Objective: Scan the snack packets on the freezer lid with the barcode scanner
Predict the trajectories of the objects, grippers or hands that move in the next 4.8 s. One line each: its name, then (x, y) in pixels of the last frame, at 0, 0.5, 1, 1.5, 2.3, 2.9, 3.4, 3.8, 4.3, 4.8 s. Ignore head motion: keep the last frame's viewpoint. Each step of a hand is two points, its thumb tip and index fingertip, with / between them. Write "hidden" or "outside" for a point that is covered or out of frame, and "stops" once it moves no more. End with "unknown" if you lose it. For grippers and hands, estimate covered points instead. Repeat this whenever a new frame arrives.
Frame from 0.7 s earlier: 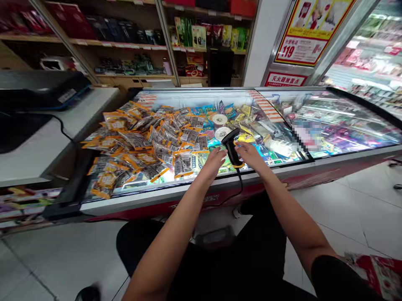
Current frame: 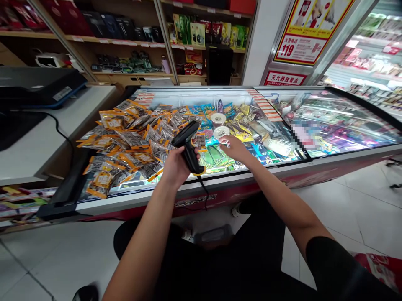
black and yellow barcode scanner: (188, 144) (182, 150) (182, 154) (186, 149) (191, 155) (181, 149) (171, 148) (172, 149) (178, 150) (180, 152)
orange-edged clear snack packet: (200, 141) (202, 139) (210, 134) (218, 128) (217, 129) (213, 129) hidden hidden hidden hidden
orange-edged clear snack packet: hidden hidden hidden hidden hidden hidden (192, 139) (193, 142) (199, 136) (198, 135)
left hand: (186, 146)/(195, 142) (184, 157)/(186, 157) (179, 154)/(186, 156) (182, 150)/(190, 151) (188, 154)/(195, 158) (178, 152)/(187, 152) (166, 150)/(179, 151) (168, 151)/(179, 152) (172, 150)/(184, 154) (175, 149)/(186, 153)
right hand: (220, 144)/(217, 141) (198, 146)/(203, 134) unknown

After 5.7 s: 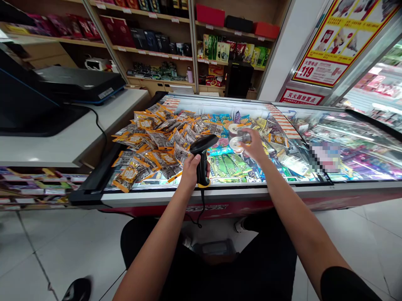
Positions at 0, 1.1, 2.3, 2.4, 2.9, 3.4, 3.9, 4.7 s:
black and yellow barcode scanner: (202, 156) (206, 158) (191, 154) (185, 154) (190, 157) (202, 157) (208, 153) (182, 159)
orange-edged clear snack packet: hidden (218, 140) (247, 138) (252, 137) hidden hidden hidden hidden
orange-edged clear snack packet: hidden hidden hidden hidden (205, 141) (222, 149) (222, 150) hidden
left hand: (201, 155)/(205, 159) (203, 156)/(209, 162) (188, 156)/(195, 157) (180, 158)/(191, 154) (186, 162)/(194, 161) (201, 152)/(205, 159) (208, 147)/(211, 154) (178, 159)/(190, 158)
right hand: (243, 142)/(244, 131) (226, 147)/(219, 138) (246, 138)/(248, 138) (252, 135)/(254, 132) (209, 152)/(204, 140) (227, 158)/(225, 149) (226, 158)/(224, 148) (195, 167)/(203, 159)

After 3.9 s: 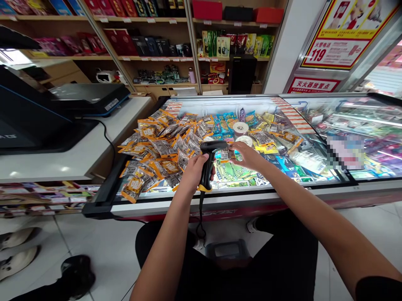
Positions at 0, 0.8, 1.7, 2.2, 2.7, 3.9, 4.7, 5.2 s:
black and yellow barcode scanner: (210, 160) (183, 169) (215, 175) (192, 175) (190, 174) (206, 169) (182, 180) (194, 177)
orange-edged clear snack packet: hidden (203, 168) (235, 145) (254, 137) (254, 137) (254, 137) hidden hidden
orange-edged clear snack packet: hidden hidden hidden hidden (212, 152) (239, 154) hidden hidden
orange-edged clear snack packet: hidden hidden hidden hidden hidden hidden (199, 171) (228, 167)
left hand: (208, 154)/(213, 160) (178, 170)/(192, 166) (214, 171)/(220, 177) (187, 179)/(197, 176) (186, 178)/(194, 177) (205, 166)/(209, 170) (179, 180)/(188, 180) (191, 176)/(198, 177)
right hand: (230, 162)/(228, 151) (199, 174)/(207, 164) (230, 150)/(236, 143) (253, 130)/(258, 123) (216, 155)/(219, 155) (242, 164)/(240, 155) (194, 167)/(200, 168) (233, 170)/(235, 161)

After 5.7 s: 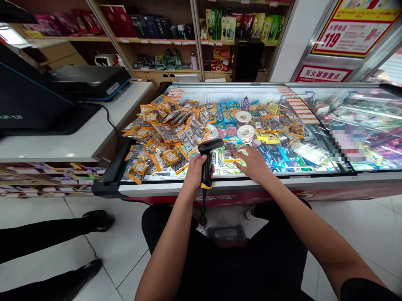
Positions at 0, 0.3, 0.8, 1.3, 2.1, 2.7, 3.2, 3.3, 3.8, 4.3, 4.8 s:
black and yellow barcode scanner: (208, 159) (210, 158) (211, 157) (212, 160) (213, 157) (210, 157) (193, 164) (191, 162) (183, 159) (184, 160) (201, 156)
orange-edged clear snack packet: (231, 152) (232, 153) (232, 152) (233, 153) (232, 154) (232, 153) (264, 132) hidden hidden hidden hidden
orange-edged clear snack packet: hidden hidden hidden hidden hidden hidden hidden hidden (194, 132) (205, 139) (228, 150)
left hand: (207, 155)/(209, 161) (207, 153)/(215, 157) (207, 154)/(216, 157) (208, 156)/(216, 159) (211, 150)/(217, 157) (208, 150)/(215, 157) (188, 164)/(200, 162) (184, 163)/(198, 160) (178, 162)/(191, 162) (178, 163)/(191, 161) (198, 152)/(208, 156)
right hand: (236, 162)/(233, 151) (237, 163)/(234, 152) (237, 163)/(233, 153) (238, 163)/(233, 153) (237, 163)/(233, 153) (238, 162)/(234, 152) (259, 136)/(268, 128) (245, 131)/(251, 125) (192, 143)/(198, 139) (202, 150)/(212, 145) (234, 155)/(232, 144)

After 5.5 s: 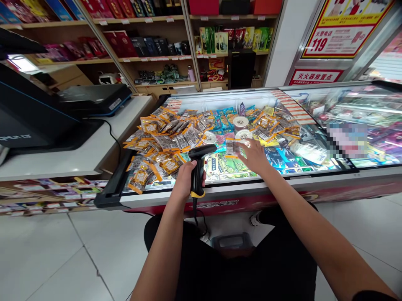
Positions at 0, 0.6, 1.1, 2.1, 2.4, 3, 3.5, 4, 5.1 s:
black and yellow barcode scanner: (199, 166) (186, 168) (187, 169) (198, 167) (188, 168) (188, 169) (190, 167) (203, 161) (195, 167)
orange-edged clear snack packet: (232, 149) (245, 137) (245, 137) (245, 137) hidden hidden hidden hidden hidden
orange-edged clear snack packet: hidden (193, 135) (214, 159) (215, 160) (232, 143) (235, 138) hidden hidden hidden
orange-edged clear snack packet: hidden hidden hidden hidden hidden hidden (219, 149) (221, 155) (246, 131)
left hand: (196, 161)/(205, 166) (183, 171)/(191, 169) (183, 169)/(193, 169) (195, 163)/(204, 168) (183, 168)/(195, 166) (184, 170)/(192, 169) (186, 167)/(196, 167) (199, 157)/(207, 162) (193, 165)/(198, 168)
right hand: (239, 153)/(238, 143) (193, 142)/(199, 139) (223, 155)/(228, 151) (223, 166)/(220, 156) (235, 152)/(237, 144) unknown

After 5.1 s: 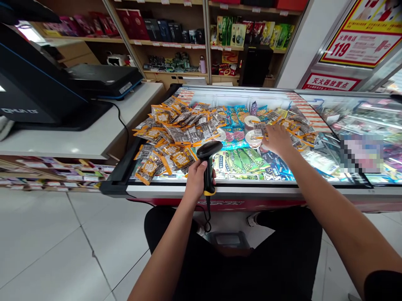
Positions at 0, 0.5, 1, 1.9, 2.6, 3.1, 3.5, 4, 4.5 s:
black and yellow barcode scanner: (208, 163) (199, 159) (206, 161) (208, 162) (206, 160) (208, 159) (214, 162) (210, 162) (208, 162)
orange-edged clear snack packet: hidden (213, 135) (229, 154) (238, 146) hidden hidden hidden hidden hidden
orange-edged clear snack packet: hidden hidden hidden hidden (218, 122) (226, 142) (234, 155) (233, 155) (263, 134)
left hand: (207, 161)/(211, 164) (197, 160)/(202, 162) (204, 158)/(211, 163) (206, 160)/(211, 164) (204, 158)/(208, 163) (206, 157)/(210, 163) (212, 157)/(218, 163) (208, 158)/(214, 164) (206, 160)/(210, 164)
right hand: (264, 137)/(267, 126) (213, 133)/(214, 130) (235, 159)/(232, 148) (245, 149)/(241, 140) (221, 128)/(222, 117) (226, 149)/(225, 142) (231, 164)/(231, 153) (233, 163)/(234, 153) (264, 138)/(266, 131)

